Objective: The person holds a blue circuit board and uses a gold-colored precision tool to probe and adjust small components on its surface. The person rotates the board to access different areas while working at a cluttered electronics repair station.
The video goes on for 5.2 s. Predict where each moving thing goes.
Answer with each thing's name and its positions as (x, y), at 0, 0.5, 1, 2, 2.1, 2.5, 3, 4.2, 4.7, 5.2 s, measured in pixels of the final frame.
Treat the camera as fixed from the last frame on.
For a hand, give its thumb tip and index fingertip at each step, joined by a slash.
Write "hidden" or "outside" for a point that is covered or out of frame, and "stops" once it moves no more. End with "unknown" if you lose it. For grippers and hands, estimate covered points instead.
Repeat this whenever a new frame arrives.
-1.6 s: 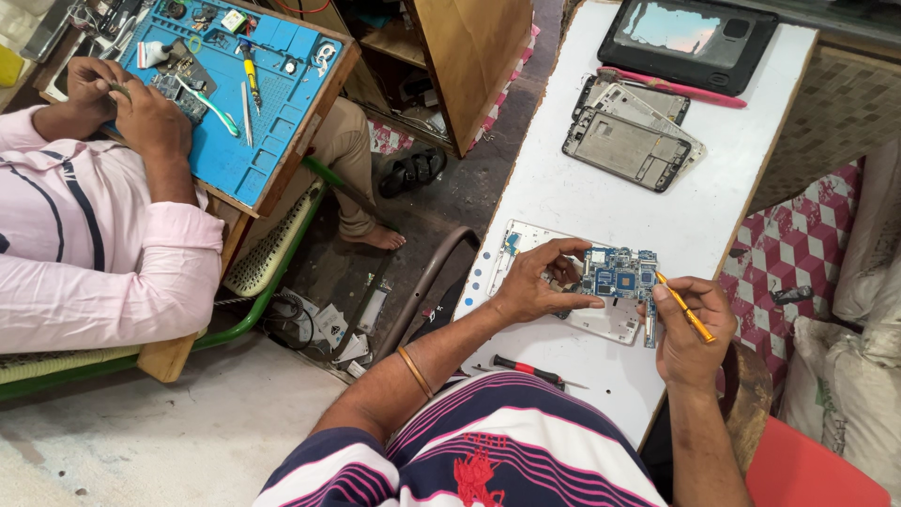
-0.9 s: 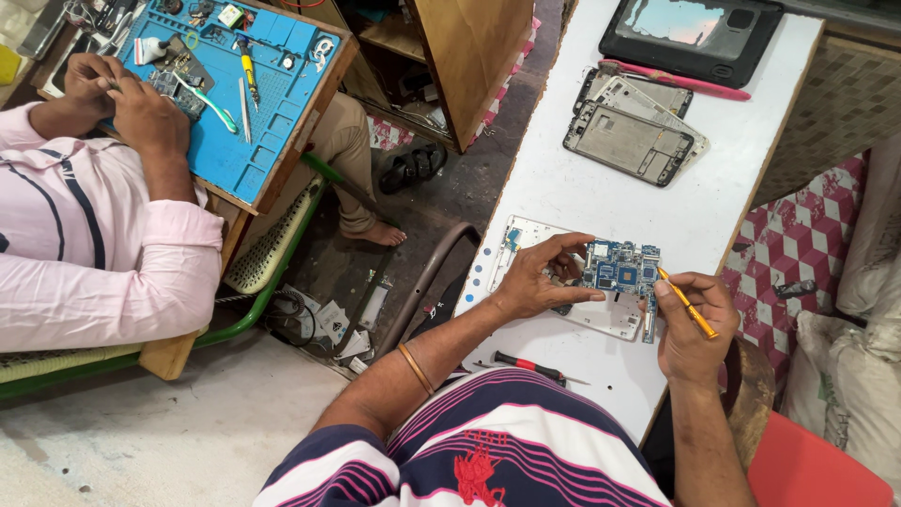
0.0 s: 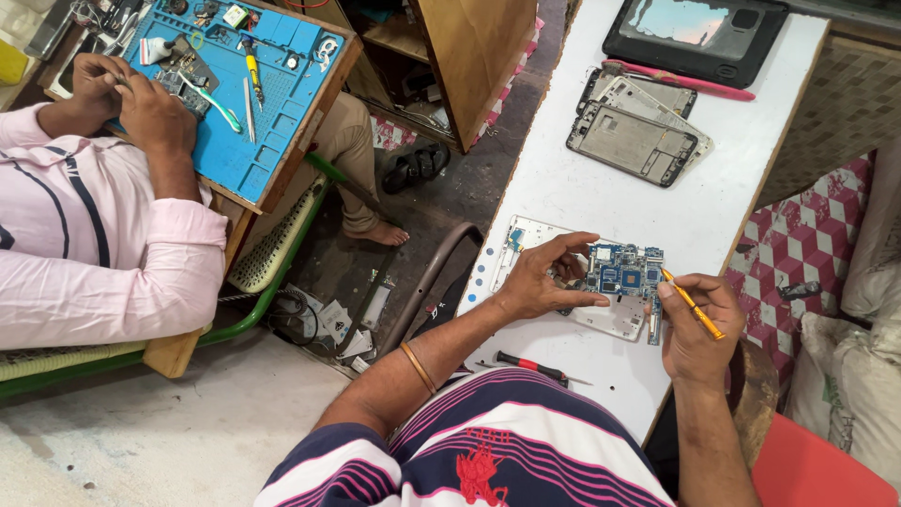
gold precision screwdriver: (691, 303) (690, 303) (691, 304) (643, 313) (640, 317) (639, 311) (637, 317) (642, 319) (649, 313) (642, 317)
right hand: (668, 288)/(677, 281) (667, 286)/(676, 280) (667, 288)/(678, 281) (625, 301)/(633, 288) (618, 303)/(626, 290) (618, 299)/(626, 286) (617, 302)/(624, 292) stops

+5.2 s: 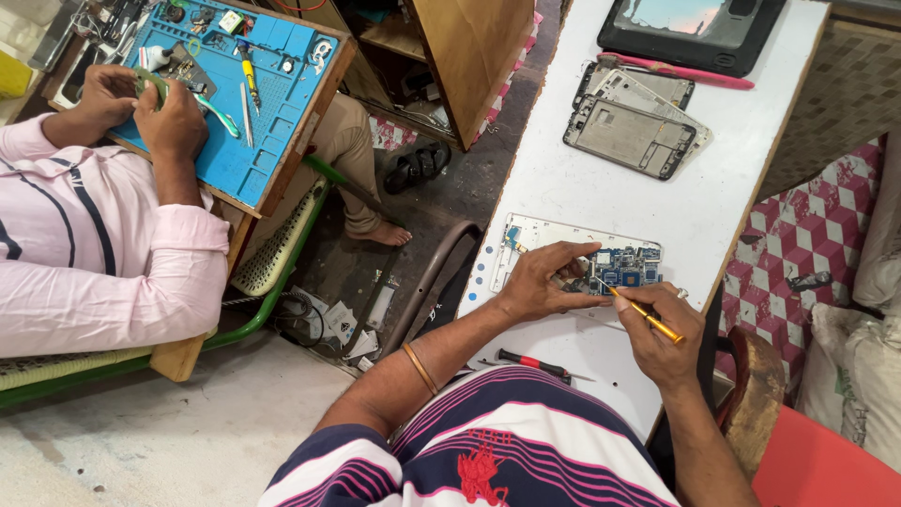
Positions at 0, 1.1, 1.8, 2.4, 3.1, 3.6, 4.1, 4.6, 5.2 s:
gold precision screwdriver: (643, 313) (647, 317) (675, 298) (678, 297) (684, 296) (628, 303) (628, 304) (630, 304) (633, 310)
left hand: (601, 303)/(599, 245) (600, 302)/(604, 237) (598, 294)/(583, 241) (598, 299)/(589, 244) (603, 293)/(597, 231) (599, 290)/(599, 226) (598, 295)/(598, 227) (598, 297)/(601, 233) (599, 300)/(603, 236)
right hand: (620, 299)/(622, 289) (622, 307)/(624, 301) (657, 283)/(661, 274) (661, 282)/(666, 272) (665, 280)/(670, 270) (608, 295)/(613, 281) (612, 294)/(621, 279) (611, 293)/(618, 282) (614, 296)/(619, 289)

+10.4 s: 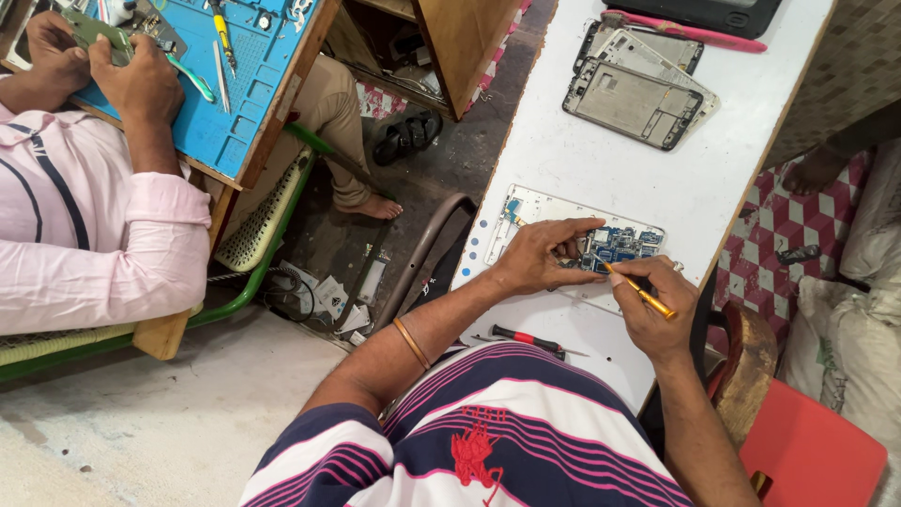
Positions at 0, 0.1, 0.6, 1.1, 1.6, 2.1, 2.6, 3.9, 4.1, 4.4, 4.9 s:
gold precision screwdriver: (636, 287) (638, 290) (655, 281) (681, 274) (677, 275) (676, 273) (669, 274) (685, 273) (688, 273) (694, 277) (627, 278)
left hand: (596, 278)/(602, 220) (596, 279)/(603, 220) (597, 277)/(599, 215) (598, 269)/(595, 204) (599, 274)/(593, 212) (599, 277)/(590, 217) (596, 275)/(586, 218) (597, 272)/(587, 214) (597, 271)/(587, 214) (598, 271)/(589, 212) (595, 267)/(595, 203)
right hand: (615, 275)/(618, 268) (617, 279)/(617, 271) (638, 267)/(640, 258) (666, 258)/(670, 248) (663, 258)/(665, 249) (660, 256)/(663, 248) (654, 261)/(659, 251) (671, 253)/(674, 246) (674, 256)/(679, 249) (675, 258)/(685, 247) (609, 266)/(618, 257)

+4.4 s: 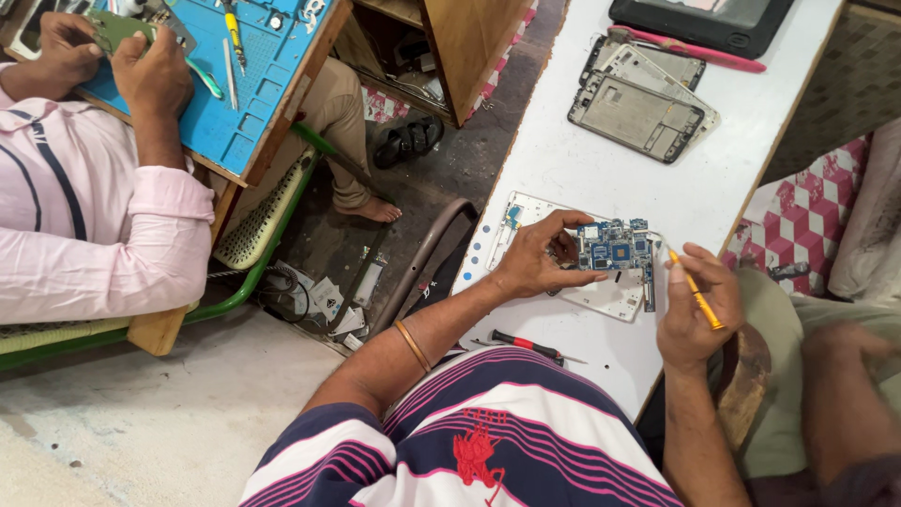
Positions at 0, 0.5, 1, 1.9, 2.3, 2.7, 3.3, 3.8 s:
gold precision screwdriver: (693, 287) (627, 287) (627, 285) (648, 294) (697, 280) (682, 283) stops
left hand: (599, 279)/(591, 221) (595, 275)/(598, 212) (595, 279)/(602, 216) (597, 280)/(599, 217) (596, 264)/(587, 203) stops
right hand: (675, 269)/(684, 258) (610, 274)/(619, 265) (609, 274)/(617, 264) (630, 276)/(634, 269) (690, 263)/(687, 250) (670, 264)/(665, 253) stops

